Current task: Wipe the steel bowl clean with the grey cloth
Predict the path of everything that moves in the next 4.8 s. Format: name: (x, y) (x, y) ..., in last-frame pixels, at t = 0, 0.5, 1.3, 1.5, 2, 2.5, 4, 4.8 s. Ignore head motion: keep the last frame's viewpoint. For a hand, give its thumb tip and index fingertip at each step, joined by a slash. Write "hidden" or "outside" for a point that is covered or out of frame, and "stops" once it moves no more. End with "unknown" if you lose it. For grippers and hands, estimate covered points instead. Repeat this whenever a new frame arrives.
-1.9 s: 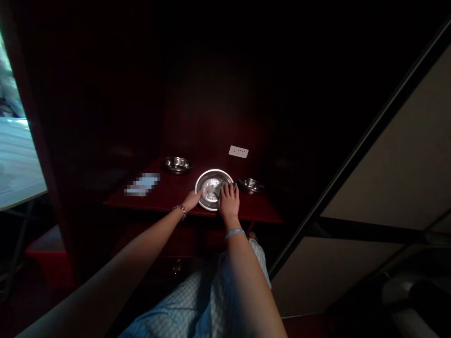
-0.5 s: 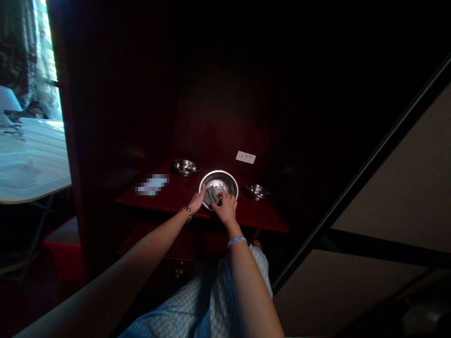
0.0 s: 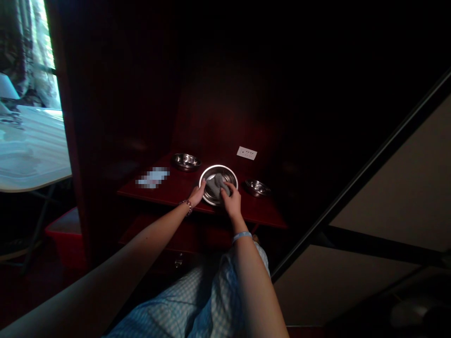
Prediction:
grey cloth: (217, 185) (243, 185) (227, 178) (221, 187) (220, 190) (223, 190) (224, 188) (211, 198)
right hand: (224, 188)/(223, 182) (251, 187)/(246, 183) (233, 185)/(230, 184) (230, 187)/(230, 185) (236, 185)/(232, 183) (227, 184)/(223, 182) (218, 197)/(223, 184) (206, 204)/(206, 192)

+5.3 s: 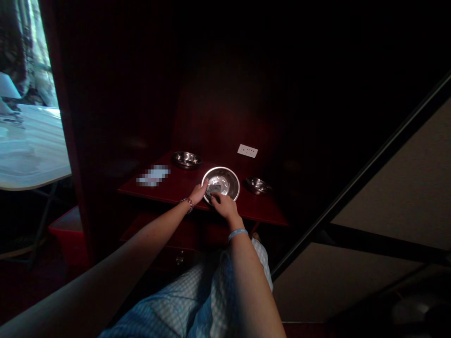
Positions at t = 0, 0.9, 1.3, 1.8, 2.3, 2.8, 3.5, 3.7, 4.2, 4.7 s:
left hand: (209, 179)/(211, 186) (213, 183)/(213, 182) (216, 189)/(215, 181) (212, 189)/(214, 183) stops
right hand: (212, 198)/(211, 194) (215, 200)/(219, 190) (212, 197)/(219, 190) (213, 199)/(215, 189) (216, 200)/(217, 193) (221, 201)/(220, 193) (213, 204)/(215, 193) (210, 204)/(211, 192) (207, 204)/(209, 191) (211, 197)/(214, 194)

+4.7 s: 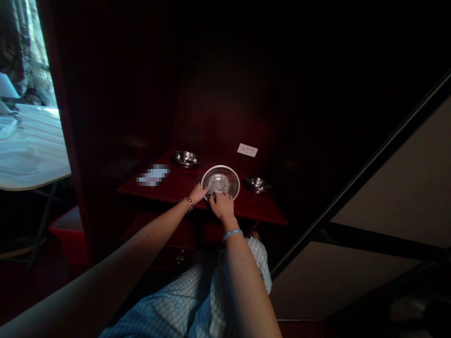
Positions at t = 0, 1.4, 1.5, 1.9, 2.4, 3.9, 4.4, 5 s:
grey cloth: (214, 195) (214, 196) (214, 196) (213, 195) (212, 195) (209, 197) (232, 198) (224, 200)
right hand: (211, 196)/(214, 193) (211, 198)/(217, 192) (211, 198)/(217, 192) (211, 198)/(217, 190) (211, 197)/(216, 187) (210, 205)/(209, 191) (224, 199)/(225, 192) (216, 203)/(216, 195)

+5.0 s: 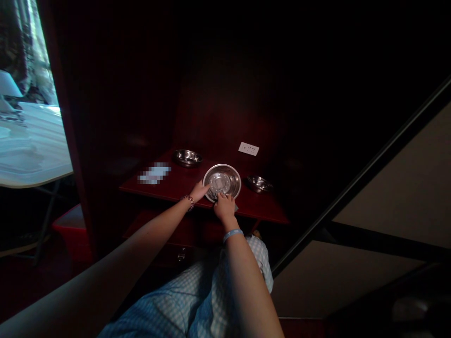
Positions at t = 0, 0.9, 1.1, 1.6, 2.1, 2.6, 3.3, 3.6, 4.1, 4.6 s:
grey cloth: (225, 199) (212, 196) (212, 196) (218, 194) (231, 201) (228, 201) (219, 195) (230, 201) (227, 202) (211, 194)
right hand: (217, 202)/(217, 194) (209, 201)/(213, 189) (208, 201)/(212, 189) (214, 196)/(214, 194) (219, 196)/(223, 194) (215, 196)/(220, 194) (212, 200)/(214, 192) (216, 200)/(220, 193) (215, 200)/(219, 191) (207, 202)/(209, 190)

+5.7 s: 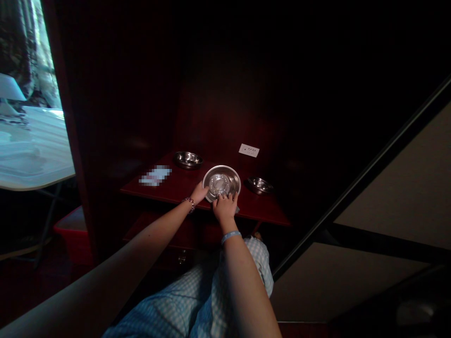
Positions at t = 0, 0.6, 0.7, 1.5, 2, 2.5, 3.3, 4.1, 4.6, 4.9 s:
grey cloth: (226, 200) (229, 202) (229, 202) (213, 198) (212, 198) (211, 199) (214, 197) (227, 200) stops
right hand: (216, 199)/(219, 197) (216, 199)/(219, 195) (216, 199)/(219, 195) (210, 199)/(213, 193) (207, 200)/(210, 192) (205, 202)/(210, 190) (211, 199)/(214, 195) (217, 197)/(222, 193) stops

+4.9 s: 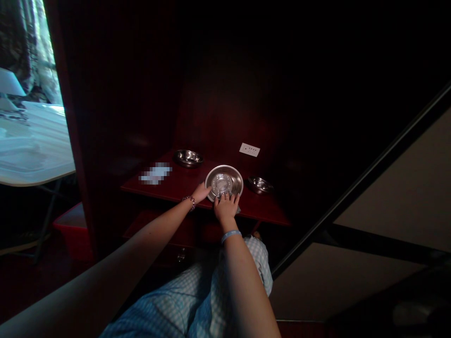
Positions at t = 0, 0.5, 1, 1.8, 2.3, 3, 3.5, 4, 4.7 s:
grey cloth: (228, 201) (220, 198) (212, 197) (228, 202) (228, 203) (219, 196) (216, 196) (222, 198) (230, 199)
right hand: (216, 197)/(223, 194) (213, 197)/(217, 196) (207, 199)/(211, 192) (217, 197)/(222, 197) (217, 197)/(221, 196) (214, 196)/(219, 194) (214, 199)/(216, 193) (218, 199)/(219, 196) (222, 198)/(225, 193)

